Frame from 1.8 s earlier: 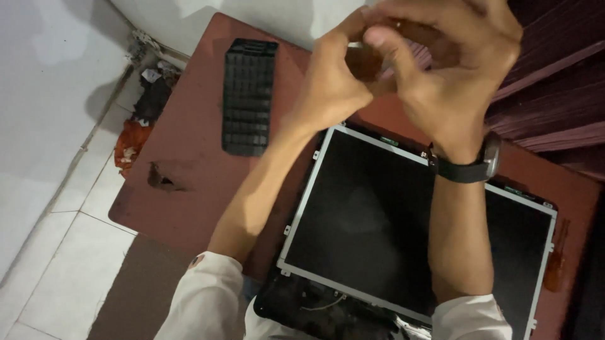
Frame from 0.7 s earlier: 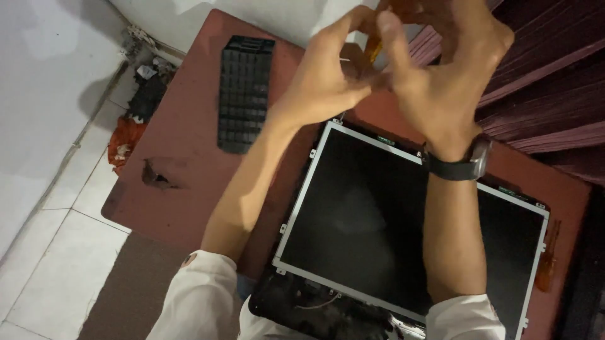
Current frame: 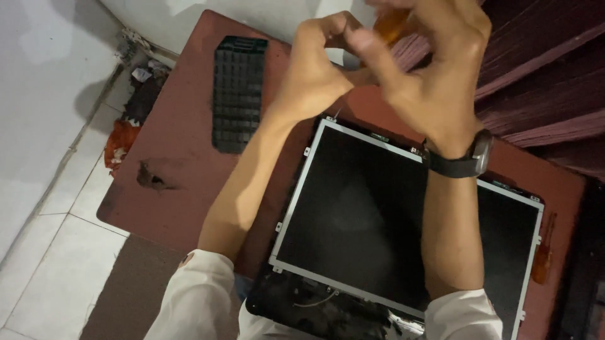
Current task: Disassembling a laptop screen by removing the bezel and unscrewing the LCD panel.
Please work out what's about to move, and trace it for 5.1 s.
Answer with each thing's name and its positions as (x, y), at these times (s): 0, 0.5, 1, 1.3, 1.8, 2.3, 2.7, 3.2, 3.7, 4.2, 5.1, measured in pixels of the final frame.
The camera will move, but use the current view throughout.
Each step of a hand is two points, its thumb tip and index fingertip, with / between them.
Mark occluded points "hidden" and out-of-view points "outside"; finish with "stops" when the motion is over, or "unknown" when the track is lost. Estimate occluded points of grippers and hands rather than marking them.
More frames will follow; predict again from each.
long orange-handled screwdriver: (386, 30) (364, 54) (375, 49) (387, 42) (390, 41) (393, 40) (395, 39) (404, 35) (354, 81) (340, 82) (306, 111)
left hand: (388, 70)/(362, 55) (388, 67)/(375, 41) (371, 86)/(360, 59) (330, 120)/(339, 115) (254, 118)/(268, 111) (246, 128)/(252, 120) (246, 125)/(256, 126) (242, 122)/(248, 118) (299, 143)/(313, 130) (300, 159)/(306, 147) (297, 149)/(299, 127)
right hand: (366, 24)/(377, 17) (370, 24)/(370, 4) (364, 22)/outside (386, 9)/outside unknown

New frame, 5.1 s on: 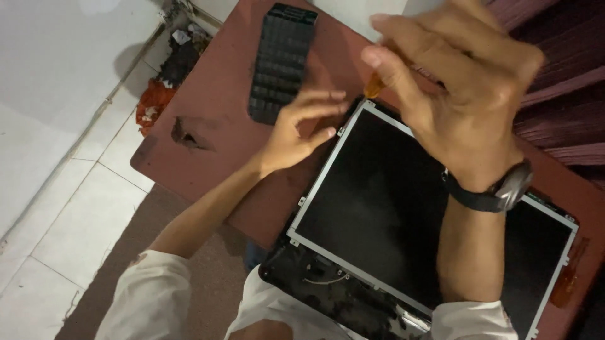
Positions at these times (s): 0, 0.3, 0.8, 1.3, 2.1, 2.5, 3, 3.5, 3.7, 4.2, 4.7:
long orange-handled screwdriver: (375, 83) (380, 69) (395, 66) (395, 47) (395, 73) (403, 57) (409, 73) (407, 68) (394, 70) (402, 74) (401, 71)
left hand: (338, 130)/(345, 107) (371, 90)/(375, 84) (393, 107)/(408, 72) (400, 114)/(381, 78) (422, 131)/(429, 71) (420, 128)/(437, 44) (410, 109)/(389, 95) (409, 118)/(414, 80) (417, 132)/(420, 72) (355, 132)/(351, 118) (336, 134)/(336, 136)
right hand: (359, 50)/(374, 23) (397, 51)/(367, 11) (412, 44)/(388, 33) (400, 63)/(405, 16) (409, 62)/(441, 5) (391, 51)/(422, 28) (427, 41)/outside (413, 56)/(415, 10) (406, 52)/(407, 38) (396, 49)/(404, 31) (401, 39)/(410, 28)

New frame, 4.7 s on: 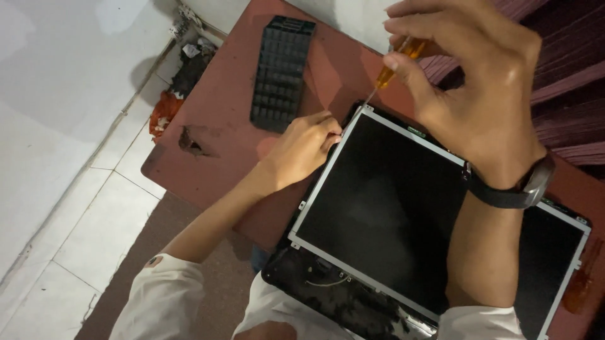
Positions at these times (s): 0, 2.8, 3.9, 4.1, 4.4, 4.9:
long orange-handled screwdriver: (387, 73) (384, 151) (377, 109) (377, 108) (375, 109) (366, 123)
laptop lid with LCD panel: (428, 232) (423, 228) (427, 219) stops
left hand: (335, 136)/(336, 138) (304, 244)/(306, 184) (334, 153)/(340, 150) (334, 152)/(339, 150) (334, 153)/(339, 149) (332, 149)/(339, 136)
right hand: (385, 42)/(393, 32) (377, 144)/(377, 141) (372, 89)/(404, 53) (374, 86)/(407, 51) (368, 86)/(404, 48) (356, 102)/(382, 69)

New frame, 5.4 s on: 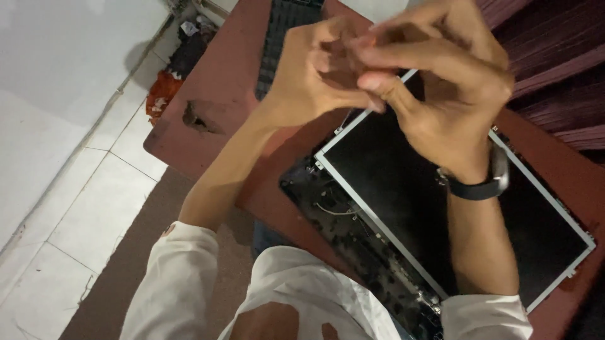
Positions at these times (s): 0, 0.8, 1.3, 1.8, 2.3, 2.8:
long orange-handled screwdriver: (371, 71) (382, 79) (389, 74) (396, 70) (397, 50) (393, 68)
left hand: (391, 99)/(360, 71) (374, 109)/(386, 85) (385, 125)/(412, 88) (385, 114)/(424, 42) (393, 124)/(422, 54) (383, 119)/(410, 80)
right hand: (365, 68)/(370, 57) (415, 51)/(410, 24) (405, 64)/(407, 50) (379, 72)/(399, 43) (377, 63)/(394, 51) (394, 59)/(420, 21)

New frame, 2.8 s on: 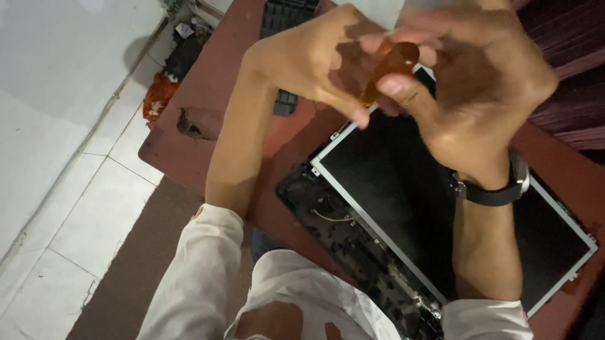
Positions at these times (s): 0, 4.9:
long orange-handled screwdriver: (383, 77) outside
left hand: (375, 128)/(402, 88) (407, 256)/(442, 231)
right hand: (382, 70)/(408, 30) outside

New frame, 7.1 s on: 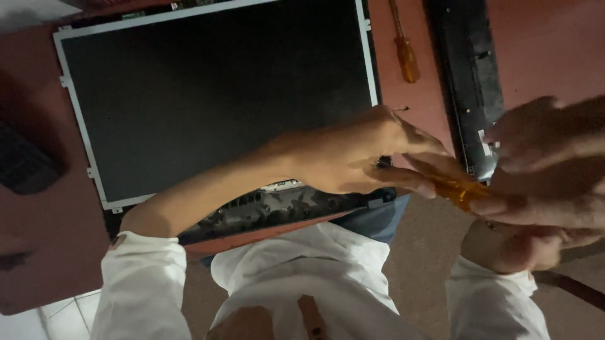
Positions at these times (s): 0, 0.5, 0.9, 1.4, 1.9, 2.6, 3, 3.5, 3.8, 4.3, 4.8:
long orange-handled screwdriver: (456, 191) (464, 181) (465, 154) (471, 126) (462, 137) (468, 138) (469, 125) (479, 141) (467, 136) (476, 151) (489, 148)
left hand: (434, 201)/(473, 177) (453, 220)/(502, 168) (458, 201)/(481, 160) (460, 164)/(489, 131) (432, 160)/(461, 134) (448, 175)/(487, 126) (461, 173)/(467, 124) (456, 179)/(481, 130) (458, 181)/(478, 138) (461, 177)/(498, 126) (378, 167)/(382, 164)
right hand: (498, 216)/(477, 208) (482, 225)/(493, 203) (473, 172)/(467, 165) (498, 137)/(488, 139) (525, 152)/(462, 140) (485, 143)/(478, 149) (478, 140)/(487, 123) (507, 160)/(499, 126) (471, 140)/(475, 129) (500, 165)/(505, 126) (472, 150)/(538, 105)

